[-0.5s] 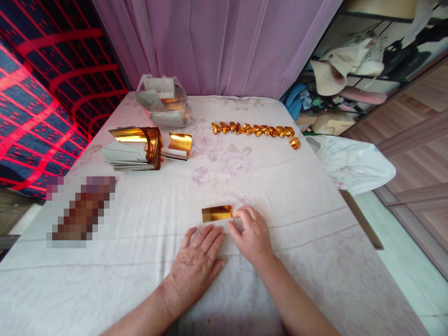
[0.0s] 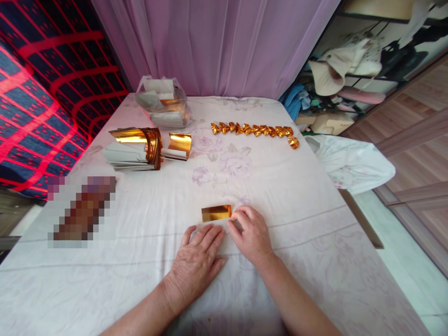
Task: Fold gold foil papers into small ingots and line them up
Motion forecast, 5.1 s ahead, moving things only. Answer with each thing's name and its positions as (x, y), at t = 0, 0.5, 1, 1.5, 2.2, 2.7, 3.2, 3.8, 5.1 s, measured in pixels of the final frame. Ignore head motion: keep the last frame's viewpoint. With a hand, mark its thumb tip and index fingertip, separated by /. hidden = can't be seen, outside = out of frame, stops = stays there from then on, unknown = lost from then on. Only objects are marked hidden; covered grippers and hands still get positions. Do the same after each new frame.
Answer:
left hand: (225, 255)/(225, 233) (225, 255)/(226, 232) (223, 254)/(226, 234) (222, 253)/(226, 234) (220, 251)/(226, 233) (218, 250)/(225, 232) (221, 252)/(226, 234) (222, 254)/(225, 234) (207, 243)/(209, 243)

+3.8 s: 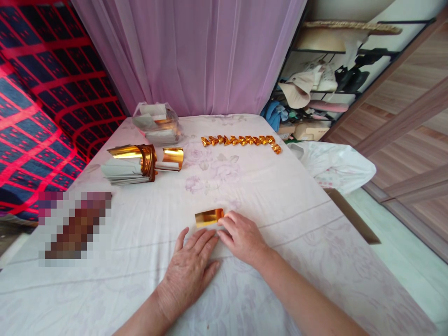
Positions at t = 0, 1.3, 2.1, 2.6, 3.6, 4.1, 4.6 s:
left hand: (217, 258)/(219, 238) (201, 247)/(204, 248) (204, 249)/(204, 246) (205, 250)/(208, 243) (205, 251)/(208, 243) (204, 247)/(206, 240) (205, 236)/(209, 231)

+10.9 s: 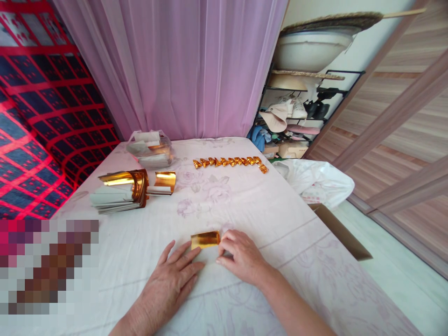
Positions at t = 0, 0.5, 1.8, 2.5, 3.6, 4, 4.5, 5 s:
left hand: (195, 276)/(203, 266) (190, 276)/(197, 270) (202, 284)/(211, 265) (195, 281)/(203, 268) (196, 283)/(205, 265) (196, 283)/(205, 267) (192, 280)/(201, 270) (192, 277)/(198, 269)

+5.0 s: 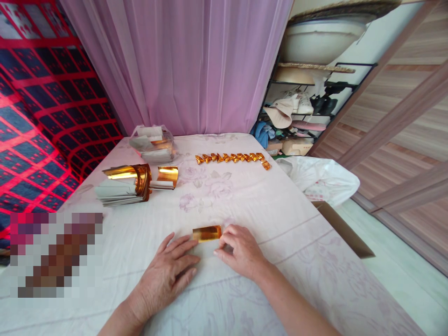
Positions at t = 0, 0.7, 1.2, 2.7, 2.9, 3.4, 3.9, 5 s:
left hand: (193, 269)/(199, 262) (193, 269)/(200, 262) (193, 268)/(200, 262) (193, 270)/(199, 264) (192, 269)/(199, 264) (205, 277)/(211, 256) (195, 281)/(204, 261) (195, 275)/(204, 259)
right hand: (217, 252)/(222, 250) (217, 253)/(223, 250) (218, 253)/(223, 250) (219, 252)/(223, 250) (220, 252)/(223, 250) (215, 252)/(222, 250) (223, 250)/(221, 248) (217, 272)/(213, 241)

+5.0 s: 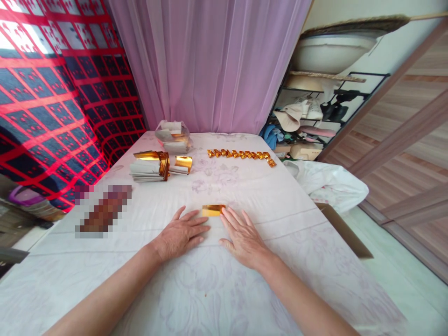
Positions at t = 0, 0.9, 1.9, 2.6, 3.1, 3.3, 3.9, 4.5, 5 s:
left hand: (203, 239)/(210, 229) (216, 246)/(218, 225) (209, 240)/(214, 225) (207, 228)/(210, 226) (204, 228)/(210, 216) (204, 228)/(210, 216) (203, 227)/(208, 221) (202, 226)/(207, 220) (202, 228)/(205, 224)
right hand: (221, 239)/(219, 216) (220, 246)/(219, 221) (222, 245)/(220, 221) (226, 225)/(222, 218) stops

